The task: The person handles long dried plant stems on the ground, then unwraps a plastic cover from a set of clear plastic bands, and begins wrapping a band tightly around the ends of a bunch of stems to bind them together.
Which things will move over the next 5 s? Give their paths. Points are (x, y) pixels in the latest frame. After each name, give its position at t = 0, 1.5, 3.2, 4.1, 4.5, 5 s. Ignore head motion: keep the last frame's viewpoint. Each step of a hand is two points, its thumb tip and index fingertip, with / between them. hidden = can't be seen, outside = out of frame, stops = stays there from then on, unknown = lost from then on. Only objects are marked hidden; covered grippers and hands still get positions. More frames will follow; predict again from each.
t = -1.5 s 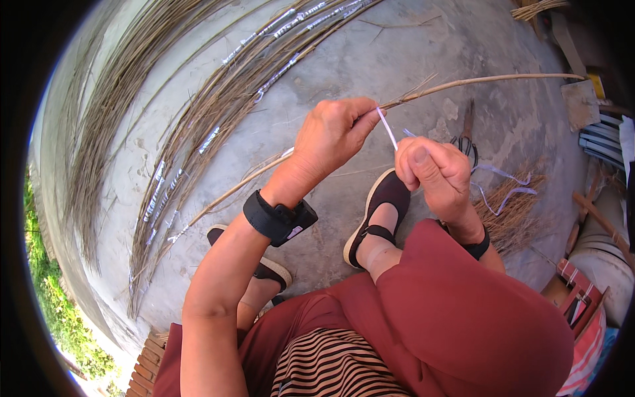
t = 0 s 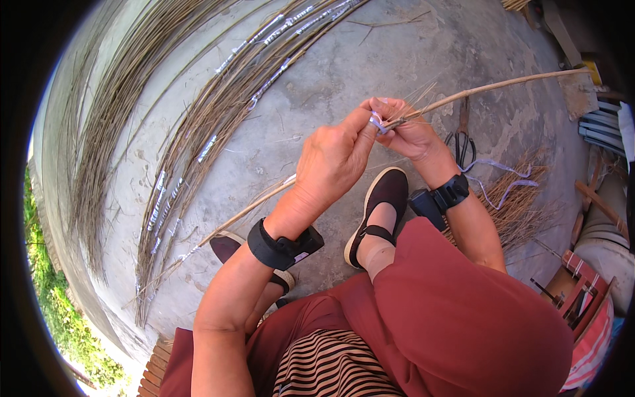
thin bunch of dried stems: (365, 136) (362, 140) (367, 159) (362, 136) (363, 149) (365, 146)
pale purple plastic band: (378, 122) (378, 124) (370, 139) (379, 134) stops
left hand: (374, 126)/(371, 125) (377, 122)/(382, 127) (384, 156)/(383, 164) (374, 120)/(374, 128) (387, 133)/(381, 146) (385, 129)/(389, 133)
right hand: (372, 97)/(360, 109) (386, 149)/(387, 153) (358, 115)/(360, 126) (400, 135)/(390, 134) (386, 126)/(380, 132) (387, 122)/(378, 122)

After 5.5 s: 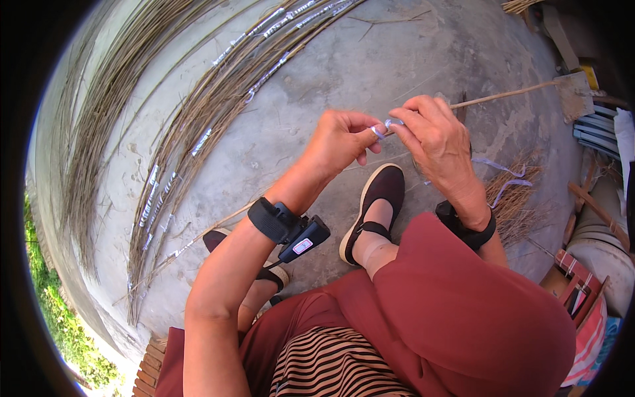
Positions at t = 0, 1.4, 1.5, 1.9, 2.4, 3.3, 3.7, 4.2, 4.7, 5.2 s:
thin bunch of dried stems: (365, 140) (360, 138) (359, 138) (358, 139) (358, 140) (352, 141) (356, 151) (348, 140) (358, 145) (354, 148)
pale purple plastic band: (384, 128) (379, 124) (378, 124) (379, 122) (376, 125) (370, 131) (361, 143) (358, 124) (361, 119) (362, 126)
left hand: (384, 127)/(385, 130) (377, 125)/(380, 123) (375, 124)/(379, 124) (380, 121)/(380, 123) (378, 123)/(375, 133) (366, 135)/(369, 135) (362, 150)/(358, 154) (365, 133)/(366, 134) (368, 133)/(371, 136) (360, 126)/(365, 125)
right hand: (405, 123)/(405, 117) (389, 128)/(394, 124) (388, 129)/(395, 128) (390, 125)/(400, 125) (395, 129)/(388, 114) (382, 122)/(383, 123) (357, 131)/(362, 136) (352, 101)/(352, 112) (364, 118)/(363, 113) (366, 120)/(365, 120)

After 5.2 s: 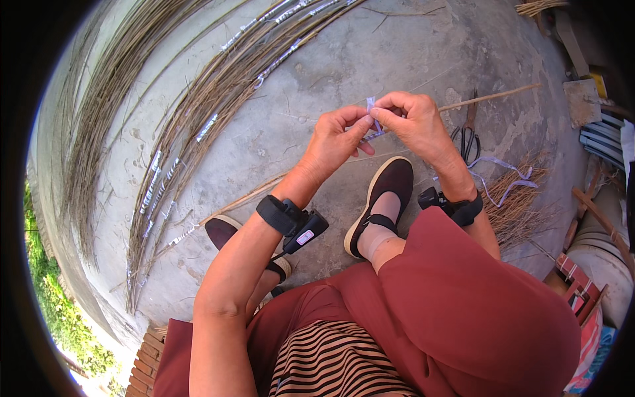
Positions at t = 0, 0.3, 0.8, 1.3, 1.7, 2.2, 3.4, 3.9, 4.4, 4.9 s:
pale purple plastic band: (374, 117) (374, 118) (377, 119) (375, 118) (388, 121) (381, 121) (383, 120) (384, 117) (387, 118) (388, 124)
left hand: (372, 118)/(376, 117) (371, 115)/(377, 121) (361, 99)/(370, 109) (369, 103)/(376, 113) (387, 111)/(385, 122) (383, 122)/(380, 127) (386, 105)/(384, 108) (381, 103)/(379, 107) (382, 101)/(382, 104) (387, 107)/(380, 110)
right hand: (378, 112)/(378, 111) (376, 112)/(378, 109) (396, 135)/(392, 131) (384, 106)/(378, 108) (398, 111)/(388, 106) (386, 114)/(383, 110) (397, 100)/(384, 100) (398, 98)/(391, 99) (400, 96)/(388, 101) (395, 108)/(388, 107)

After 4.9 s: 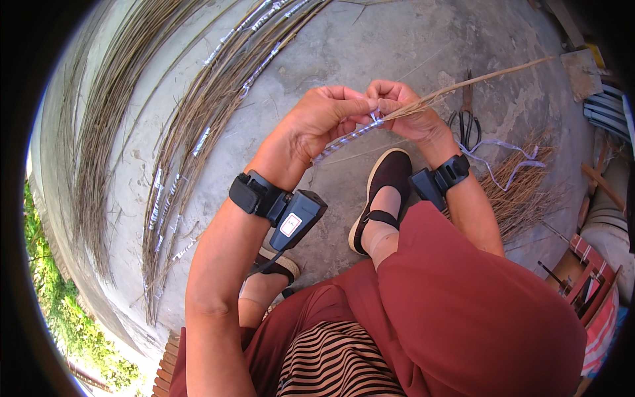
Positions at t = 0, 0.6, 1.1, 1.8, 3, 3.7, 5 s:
thin bunch of dried stems: (357, 132) (355, 127) (354, 126) (347, 117) (343, 111) (338, 114) (339, 117)
pale purple plastic band: (375, 118) (370, 115) (369, 115) (363, 107) (354, 101) (349, 106) (352, 109)
left hand: (372, 100)/(365, 104) (364, 104)/(367, 101) (368, 112)/(364, 107) (360, 95)/(349, 92) (350, 94)/(343, 99) (336, 85)/(322, 99) (353, 98)/(355, 92)
right hand: (380, 101)/(373, 100) (377, 95)/(372, 108) (377, 95)/(371, 103) (364, 103)/(351, 101) (366, 93)/(361, 96) (367, 103)/(367, 110) (370, 113)/(375, 113)

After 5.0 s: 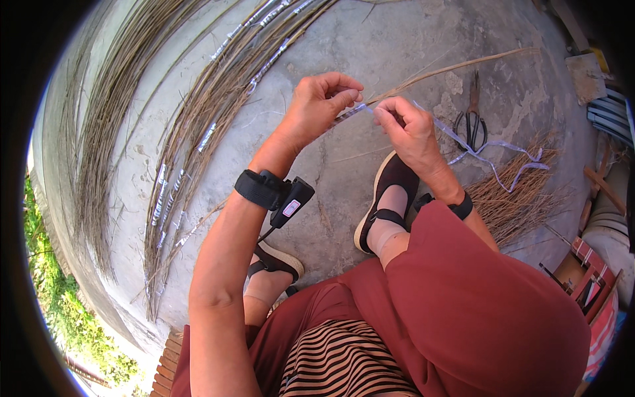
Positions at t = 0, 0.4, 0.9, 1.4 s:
thin bunch of dried stems: (347, 115) (349, 117) (347, 119) (350, 133)
pale purple plastic band: (361, 107) (364, 110) (363, 115) (369, 119)
left hand: (362, 97)/(364, 90) (363, 118)/(362, 120) (356, 121)/(355, 111) (373, 112)/(372, 126)
right hand: (379, 112)/(384, 112) (385, 109)/(384, 112) (375, 114)/(370, 104) (382, 129)/(377, 123)

